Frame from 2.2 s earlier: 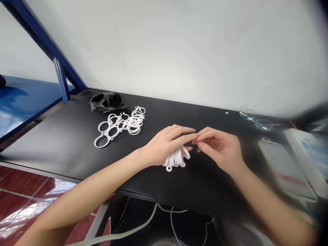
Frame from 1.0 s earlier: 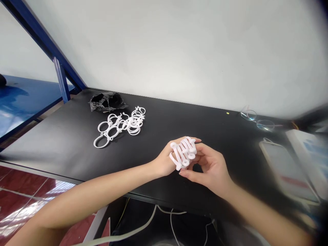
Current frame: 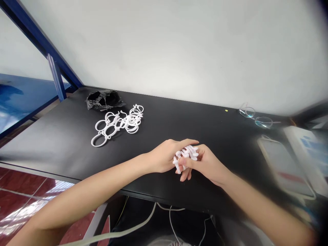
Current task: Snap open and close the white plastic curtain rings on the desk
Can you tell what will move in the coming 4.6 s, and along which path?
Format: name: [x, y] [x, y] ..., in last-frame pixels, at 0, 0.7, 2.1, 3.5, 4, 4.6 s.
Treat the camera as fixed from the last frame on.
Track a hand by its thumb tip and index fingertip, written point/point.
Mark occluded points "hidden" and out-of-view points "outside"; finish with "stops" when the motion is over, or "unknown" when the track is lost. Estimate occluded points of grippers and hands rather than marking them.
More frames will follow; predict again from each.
bunch of white curtain rings: [186, 156] [180, 153] [196, 150] [158, 117] [152, 121] hidden
pile of white curtain rings: [119, 124] [119, 124] [119, 124] [121, 119] [134, 116] [170, 127]
left hand: [188, 162]/[198, 145] [182, 153]/[184, 153] [189, 146]/[178, 163] [106, 122]/[106, 115] [137, 126]/[136, 106] [172, 138]/[176, 118]
right hand: [176, 165]/[179, 169] [185, 152]/[185, 164] [189, 157]/[187, 170] [153, 126]/[153, 124] [150, 144]/[155, 115] [169, 139]/[170, 120]

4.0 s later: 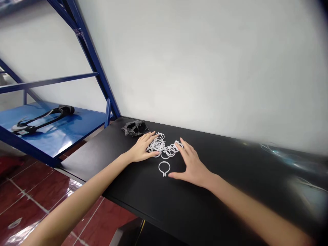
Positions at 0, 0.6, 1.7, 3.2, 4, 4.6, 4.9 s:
pile of white curtain rings: [157, 144] [187, 157] [206, 162] [212, 157] stops
white plastic curtain ring: hidden hidden hidden [189, 150] [169, 142] stops
white plastic curtain ring: hidden hidden [176, 172] [176, 172] [176, 170] [198, 181] [201, 173]
left hand: [158, 152]/[158, 135] [189, 167]/[192, 149] [181, 154]/[177, 155] [191, 157]/[188, 148] [177, 169]/[175, 167] [201, 179]/[194, 181] [202, 182]/[208, 175]
right hand: [169, 171]/[174, 144] [186, 168]/[186, 150] [229, 161]/[228, 159] [210, 181]/[214, 163] [216, 174]/[211, 172] [203, 185]/[200, 176] [208, 179]/[207, 178]

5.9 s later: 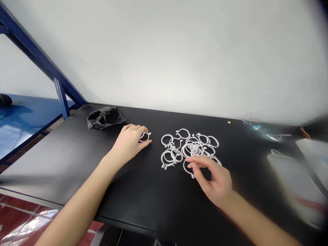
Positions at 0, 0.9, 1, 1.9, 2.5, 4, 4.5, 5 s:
white plastic curtain ring: [143, 137] [144, 145] stops
white plastic curtain ring: hidden [183, 159] [184, 160] [176, 168] [147, 137] stops
white plastic curtain ring: hidden hidden hidden hidden hidden [178, 161] [178, 173] [147, 134]
left hand: [150, 139]/[147, 134] [181, 167]/[181, 167] [183, 168]/[183, 167] [188, 179]/[189, 168] [154, 136]/[151, 129] [180, 161]/[182, 147] [189, 182]/[184, 172] [155, 135]/[149, 131]
right hand: [195, 166]/[190, 160] [192, 167]/[190, 159] [191, 165]/[189, 159] [189, 170]/[183, 169] [197, 164]/[190, 161] [193, 169]/[185, 165] [189, 178]/[183, 177] [191, 168]/[189, 163]

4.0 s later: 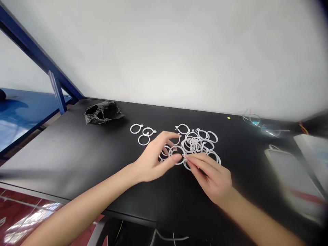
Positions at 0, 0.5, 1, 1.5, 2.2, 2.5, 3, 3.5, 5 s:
white plastic curtain ring: [177, 154] [177, 166] [146, 128] [145, 126] stops
white plastic curtain ring: hidden hidden hidden [165, 153] [177, 154] [179, 161] [155, 138] [151, 135] hidden
left hand: [179, 155]/[181, 141] [188, 175]/[183, 165] [155, 129]/[148, 126] [163, 149]/[168, 147] [175, 152]/[179, 148] [189, 169]/[186, 157] [168, 144]/[159, 137] [158, 136]/[154, 130] [169, 155]/[166, 156]
right hand: [192, 163]/[184, 159] [188, 171]/[182, 170] [190, 162]/[188, 156] [193, 161]/[187, 158] [186, 164]/[185, 159] [189, 168]/[184, 165] [180, 166]/[175, 159] [182, 161]/[177, 164] [182, 160]/[179, 165]

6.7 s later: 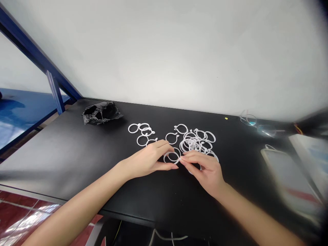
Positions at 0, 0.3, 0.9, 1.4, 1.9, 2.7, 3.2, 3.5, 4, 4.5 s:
white plastic curtain ring: [171, 159] [160, 140] [152, 137] [145, 134] stops
white plastic curtain ring: [174, 154] [174, 154] [174, 154] [173, 158] [168, 153] [145, 131] stops
white plastic curtain ring: [171, 138] [171, 138] [171, 138] [171, 138] [171, 138] [172, 138] [174, 148] [174, 161] [176, 162] [177, 169]
left hand: [178, 168]/[175, 156] [163, 145]/[164, 136] [164, 146]/[164, 130] [181, 165]/[180, 156] [176, 158]/[172, 150] [172, 153]/[178, 147] [170, 151]/[169, 148] [168, 154]/[173, 147] [173, 150]/[177, 144] [188, 183]/[188, 163]
right hand: [184, 161]/[180, 163] [180, 162]/[177, 159] [182, 160]/[178, 165] [182, 164]/[180, 159] [182, 164]/[179, 158] [187, 160]/[181, 159] [187, 161]/[185, 151] [186, 167]/[188, 154] [190, 168]/[187, 163] [186, 172]/[182, 171]

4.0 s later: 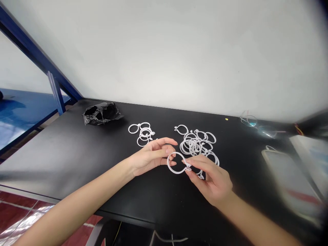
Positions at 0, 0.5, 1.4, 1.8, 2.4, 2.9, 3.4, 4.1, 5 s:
white plastic curtain ring: [176, 163] [177, 169] [156, 150] [150, 144] stops
white plastic curtain ring: hidden hidden [190, 166] [187, 158] [184, 157] [179, 160] [143, 134] hidden hidden
white plastic curtain ring: hidden hidden hidden [191, 178] [191, 178] [191, 178] [192, 179] [175, 166] [178, 174]
left hand: [173, 151]/[177, 145] [188, 184]/[188, 164] [159, 137]/[156, 135] [184, 171]/[188, 149] [187, 169]/[189, 148] [185, 167]/[184, 155] [147, 133]/[145, 130] [183, 175]/[190, 156] [181, 181]/[180, 172]
right hand: [190, 169]/[187, 164] [186, 173]/[182, 172] [183, 170]/[187, 174] [192, 168]/[190, 170] [191, 165]/[188, 160] [193, 165]/[187, 161] [180, 172]/[182, 170] [181, 176]/[177, 181] [184, 177]/[180, 180]

